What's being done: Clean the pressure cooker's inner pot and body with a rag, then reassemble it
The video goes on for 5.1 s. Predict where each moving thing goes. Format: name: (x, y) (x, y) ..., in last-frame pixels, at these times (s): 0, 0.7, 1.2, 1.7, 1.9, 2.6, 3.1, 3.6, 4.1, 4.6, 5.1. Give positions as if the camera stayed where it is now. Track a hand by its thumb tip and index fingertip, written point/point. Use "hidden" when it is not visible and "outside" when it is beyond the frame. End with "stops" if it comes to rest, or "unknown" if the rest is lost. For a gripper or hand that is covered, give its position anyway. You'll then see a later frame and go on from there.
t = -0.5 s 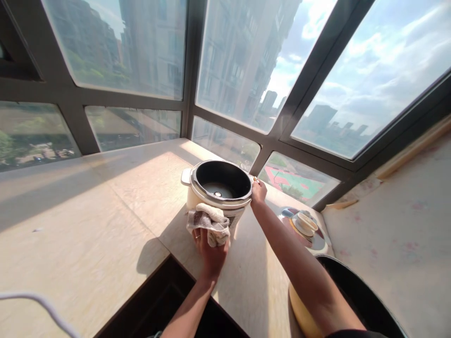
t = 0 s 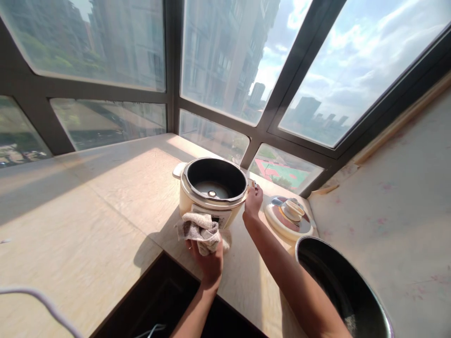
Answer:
beige cleaning rag: (214, 231) (232, 248) (238, 254) (259, 251) (261, 250) (260, 263) (261, 262) (263, 258) stops
right hand: (252, 187)/(252, 183) (246, 211)/(249, 204) (248, 266)/(245, 256) (268, 276)/(268, 264) (267, 275)/(267, 263) (269, 277)/(264, 269) (281, 301)/(273, 289) (283, 304)/(272, 300) (282, 302)/(272, 302) (288, 294)/(276, 290) (296, 290)/(294, 287)

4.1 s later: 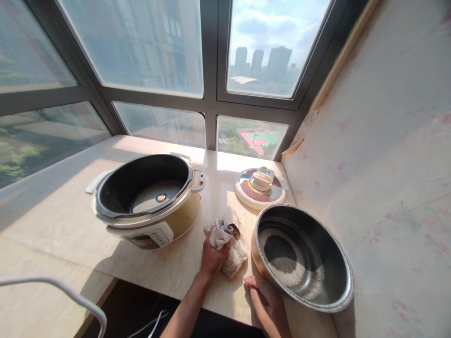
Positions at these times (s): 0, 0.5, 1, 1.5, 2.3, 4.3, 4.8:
beige cleaning rag: (228, 244) (226, 245) (226, 247) (223, 247) (230, 247) (290, 271) (290, 271)
gold inner pot with black lining: (301, 256) (301, 256) (301, 256) (301, 256) (293, 241) (279, 245) (139, 176)
left hand: (230, 237)/(224, 230) (230, 239)/(223, 233) (232, 243)/(223, 233) (232, 252)/(214, 231) (238, 257)/(225, 231) (265, 302)/(261, 314) outside/(35, 123)
right hand: (251, 285)/(244, 286) (254, 276)/(247, 272) (263, 270)/(262, 265) (264, 270)/(262, 266) (337, 275)/(328, 258) (346, 271)/(339, 269) (232, 209)/(227, 190)

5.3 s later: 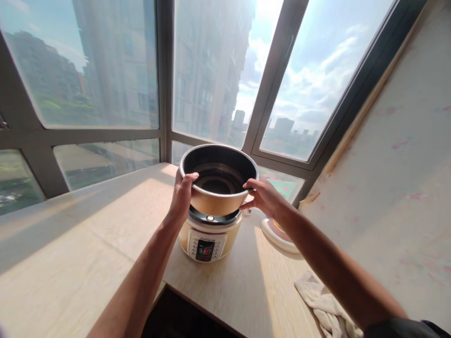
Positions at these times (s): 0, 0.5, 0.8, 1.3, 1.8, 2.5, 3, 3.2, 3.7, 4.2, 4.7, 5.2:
gold inner pot with black lining: (219, 179) (217, 187) (215, 189) (215, 193) (214, 197) (214, 201) (213, 203) (214, 202) (215, 206) stops
left hand: (195, 174)/(195, 164) (197, 184)/(182, 171) (196, 187)/(194, 176) (193, 199)/(187, 191) (194, 204)/(188, 194) (195, 207)/(190, 192) (194, 205)/(189, 191) (193, 203)/(189, 191) (186, 198)/(186, 193) (187, 199)/(186, 195) (188, 201)/(187, 195) (190, 203)/(187, 195)
right hand: (243, 187)/(246, 181) (240, 192)/(243, 186) (238, 196)/(242, 192) (235, 199)/(238, 195) (233, 200)/(234, 195) (235, 208)/(233, 196) (235, 208)/(232, 199) (235, 207)/(234, 198) (245, 208)/(238, 206) (248, 212)/(242, 204) (249, 216)/(244, 207) (246, 219)/(243, 212)

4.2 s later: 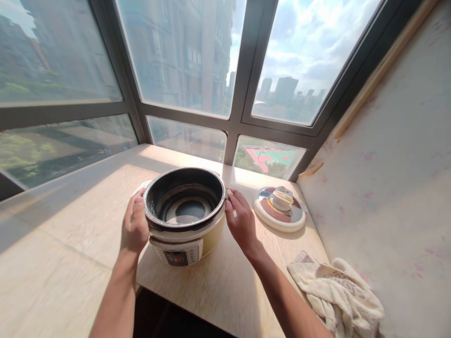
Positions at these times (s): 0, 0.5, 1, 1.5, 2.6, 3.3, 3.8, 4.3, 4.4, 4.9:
electric pressure cooker body: (185, 230) (185, 226) (185, 226) (183, 227) (182, 224) (183, 225) (184, 230) (182, 233) (182, 232) (164, 249)
round pressure cooker lid: (279, 207) (279, 207) (279, 207) (279, 207) (279, 208) (277, 207) (279, 208) (268, 168) (247, 170) (185, 195)
left hand: (140, 196)/(147, 188) (141, 198)/(146, 188) (146, 201)/(146, 188) (145, 201)/(147, 189) (145, 206)/(145, 188) (142, 205)/(144, 190) (138, 206)/(146, 191) (136, 210)/(143, 193) (135, 213)/(142, 193) (131, 207)/(137, 191)
right hand: (229, 202)/(222, 191) (231, 206)/(225, 195) (229, 209)/(226, 200) (232, 216)/(230, 196) (272, 195)/(279, 194) (274, 195)/(279, 195) (275, 190)/(278, 192) (258, 137)/(263, 144) (237, 138)/(244, 144) (178, 165)/(191, 162)

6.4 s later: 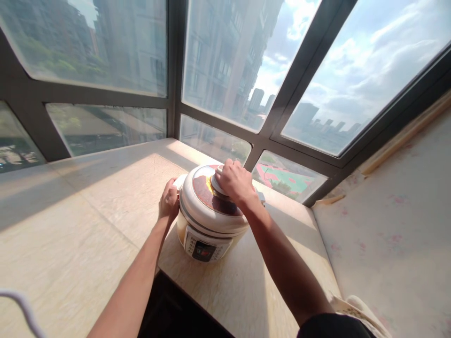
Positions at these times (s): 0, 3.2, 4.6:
electric pressure cooker body: (208, 238) (204, 247) (201, 249)
left hand: (174, 184)/(180, 179) (172, 192)/(172, 204) (173, 192)/(172, 203)
right hand: (220, 170)/(226, 169) (213, 179)/(220, 175) (212, 176)/(220, 176)

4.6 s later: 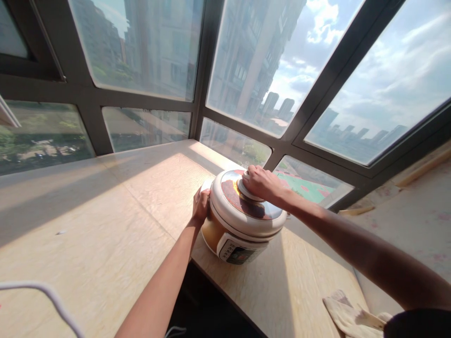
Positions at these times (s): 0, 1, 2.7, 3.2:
electric pressure cooker body: (233, 242) (236, 240) (235, 243) (239, 252)
round pressure cooker lid: (249, 200) (249, 199) (261, 203) (261, 203)
right hand: (244, 176)/(250, 177) (243, 182)/(244, 178) (283, 206)/(278, 196) (283, 210)/(280, 210)

